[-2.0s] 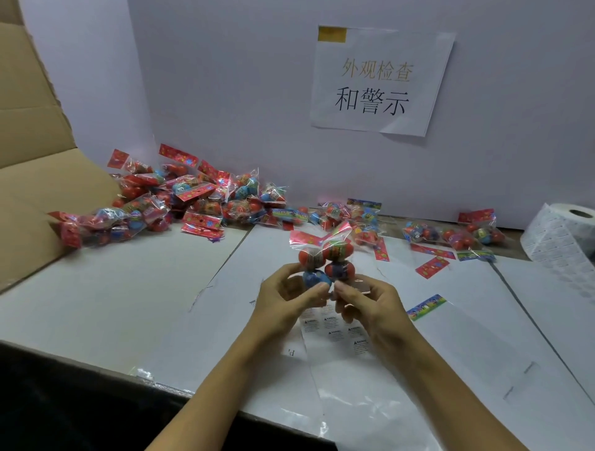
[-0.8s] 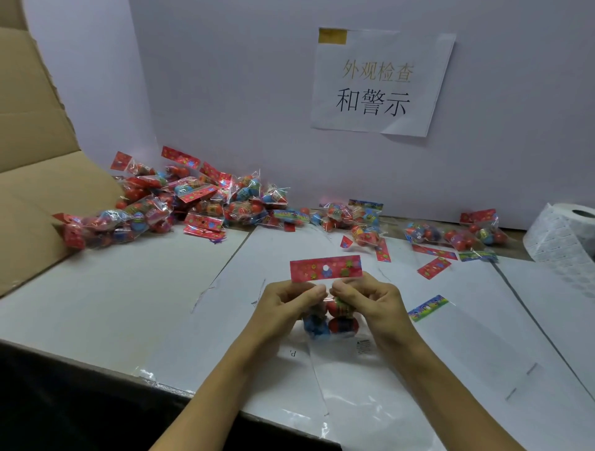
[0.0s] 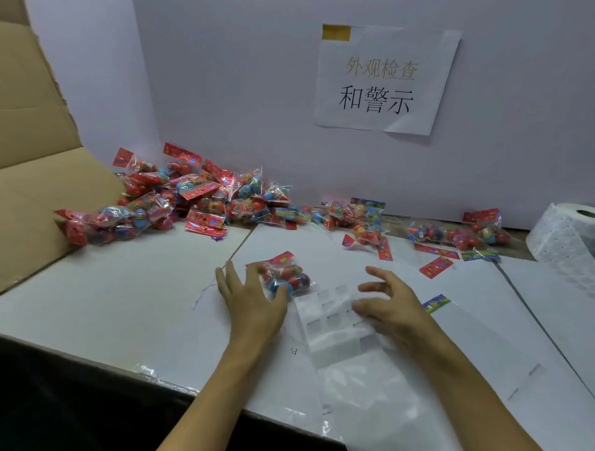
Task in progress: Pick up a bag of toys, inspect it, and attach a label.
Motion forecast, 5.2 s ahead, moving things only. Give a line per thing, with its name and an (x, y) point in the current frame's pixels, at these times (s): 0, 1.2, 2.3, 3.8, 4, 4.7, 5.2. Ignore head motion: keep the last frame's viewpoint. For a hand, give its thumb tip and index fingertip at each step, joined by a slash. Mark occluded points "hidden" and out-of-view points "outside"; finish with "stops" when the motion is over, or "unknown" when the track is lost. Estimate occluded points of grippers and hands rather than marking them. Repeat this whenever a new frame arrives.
small white warning label: hidden hidden hidden (332, 303) (332, 304) (365, 274) (335, 293)
left hand: (284, 284)/(266, 272) (338, 307)/(347, 301) (324, 314)/(338, 312) (323, 302)/(335, 301) (324, 303)/(335, 302) (347, 314)/(332, 305) (336, 303)/(339, 298)
right hand: (350, 303)/(361, 269) (337, 311)/(336, 297) (335, 312)/(337, 307) (336, 306)/(338, 298) (337, 307)/(336, 301) (373, 270)/(374, 268) (329, 302)/(335, 277)

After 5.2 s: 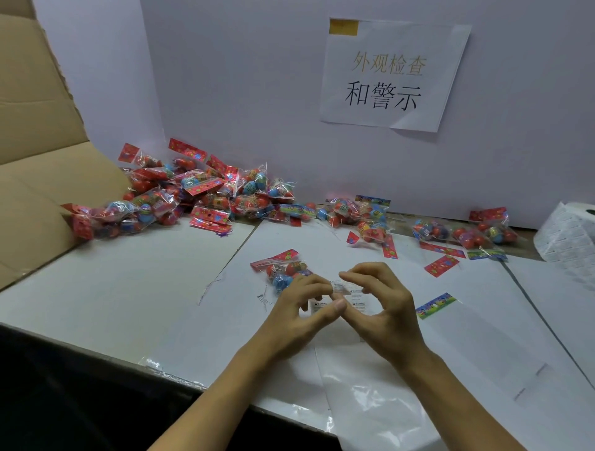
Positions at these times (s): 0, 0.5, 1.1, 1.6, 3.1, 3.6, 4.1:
clear bag of toy eggs with red header: (283, 272) (283, 272) (350, 277) (335, 287) (323, 266) stops
small white warning label: (340, 290) (346, 283) (407, 242) (401, 237) (339, 288) stops
left hand: (342, 300)/(344, 295) (328, 287)/(318, 279) (345, 314)/(347, 261) (325, 274)/(334, 278) (342, 300)/(337, 270) (335, 294)/(335, 274) (336, 289)/(334, 270)
right hand: (334, 299)/(340, 274) (350, 279)/(349, 282) (356, 268)/(404, 237) (347, 275)/(401, 233) (343, 290)/(380, 234) (338, 290)/(377, 235) (360, 267)/(374, 243)

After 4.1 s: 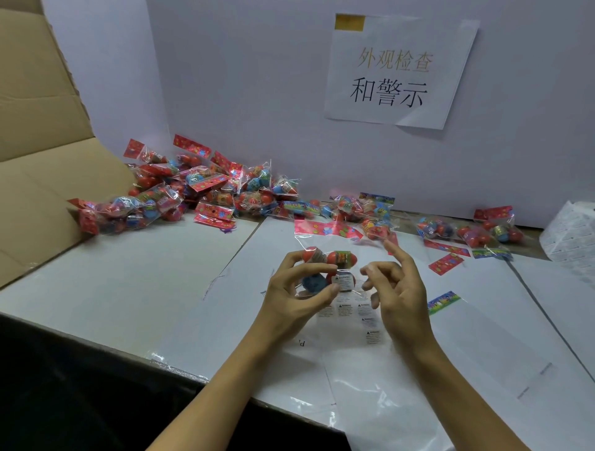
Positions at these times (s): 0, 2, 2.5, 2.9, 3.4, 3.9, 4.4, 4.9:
clear bag of toy eggs with red header: (328, 261) (446, 359) hidden hidden hidden hidden hidden hidden
clear bag of toy eggs with red header: (375, 231) (375, 231) (375, 231) (375, 231) (375, 231) (383, 234) (371, 259) (348, 293)
small white warning label: (345, 282) (484, 372) hidden hidden hidden hidden hidden hidden
right hand: (364, 264)/(378, 240) (468, 348)/(463, 353) unknown

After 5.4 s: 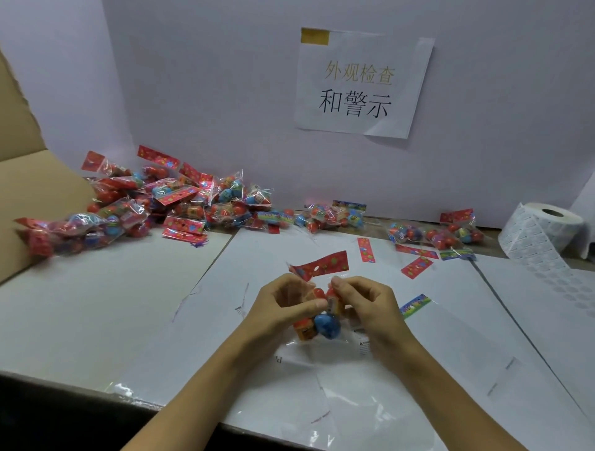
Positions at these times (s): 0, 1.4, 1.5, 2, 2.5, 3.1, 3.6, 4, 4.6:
clear bag of toy eggs with red header: (321, 304) (325, 269) (324, 268) (321, 266) (348, 267) (326, 303) (341, 288) (318, 267) (316, 267)
left hand: (328, 298)/(317, 294) (317, 287)/(315, 275) (317, 288)/(316, 276) (324, 289)/(309, 271) (330, 306)/(324, 281) (312, 286)/(317, 294) (337, 318)/(329, 295) (318, 293)/(311, 275) (306, 291)/(312, 276)
right hand: (335, 278)/(326, 290) (338, 281)/(336, 273) (338, 281)/(338, 272) (339, 278)/(354, 265) (345, 271)/(333, 269) (332, 280)/(319, 307) (363, 259)/(326, 284) (328, 282)/(323, 308) (338, 284)/(326, 305)

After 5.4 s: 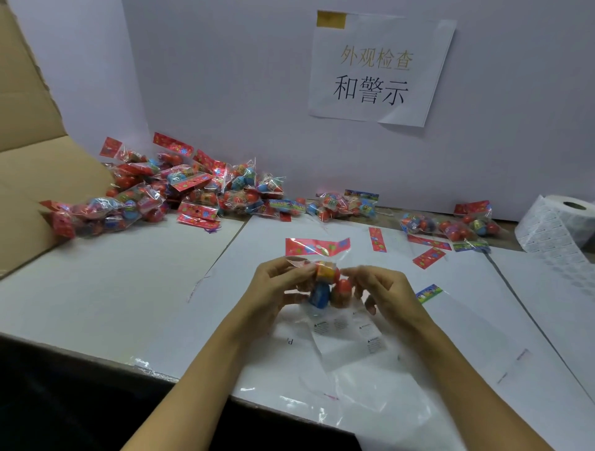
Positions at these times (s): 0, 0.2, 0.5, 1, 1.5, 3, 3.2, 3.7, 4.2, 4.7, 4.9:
clear bag of toy eggs with red header: (324, 278) (330, 291) (339, 276) (306, 268) (296, 254) (296, 254) (296, 254) (296, 254) (296, 254) (311, 264) (312, 262)
white label backing sheet: (364, 374) (364, 374) (364, 374) (380, 372) (367, 351) (363, 344) (372, 368) stops
small white warning label: hidden hidden hidden hidden hidden (382, 261) (415, 254) (354, 272) (341, 273) (386, 226) (407, 221)
left hand: (321, 261)/(324, 267) (326, 272)/(330, 278) (334, 277)/(325, 253) (293, 267)/(278, 256) (329, 298)/(338, 278) (323, 291)/(317, 260) (357, 318)/(344, 311) (347, 301)/(342, 278) (339, 304)/(336, 273) (312, 276)/(304, 245) (312, 272)/(307, 250)
right hand: (360, 267)/(338, 281) (338, 274)/(332, 285) (356, 259)/(342, 269) (348, 288)/(360, 257) (377, 252)/(392, 240) (389, 257)/(389, 260) (423, 249)/(418, 246) (356, 270)/(371, 243) (344, 273)/(344, 266) (370, 255)/(381, 236) (363, 258)/(401, 225)

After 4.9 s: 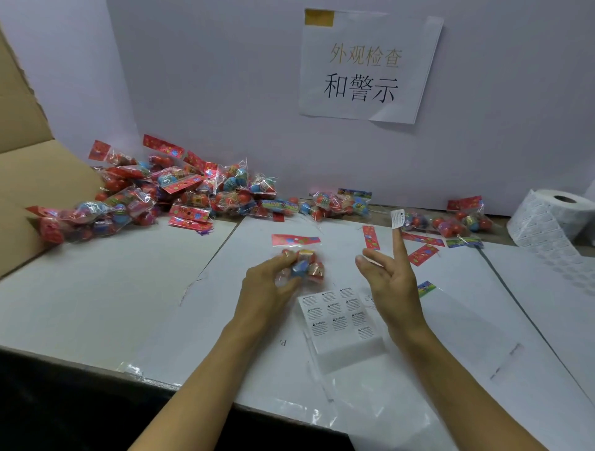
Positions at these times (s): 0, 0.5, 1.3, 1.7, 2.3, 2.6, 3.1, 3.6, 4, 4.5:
clear bag of toy eggs with red header: (301, 262) (325, 273) (338, 262) (309, 245) (301, 244) (299, 245) (297, 244) (299, 250) (304, 251) (308, 251)
small white warning label: (398, 219) (387, 229) (410, 226) (345, 260) (327, 267) (326, 270) (323, 268) (327, 274) stops
left hand: (305, 272)/(299, 250) (318, 260)/(316, 259) (336, 287)/(303, 223) (324, 279)/(312, 243) (320, 274)/(308, 244) (318, 275)/(306, 246) (321, 272)/(305, 246) (323, 268)/(308, 246) (320, 269)/(303, 249) (324, 273)/(311, 246)
right hand: (355, 257)/(392, 223) (333, 274)/(381, 228) (357, 248)/(399, 225) (346, 262)/(344, 269) (335, 271)/(331, 271) (331, 270)/(332, 270) (330, 268)/(331, 271) (356, 253)/(349, 252) (337, 263)/(328, 269) (344, 259)/(333, 253)

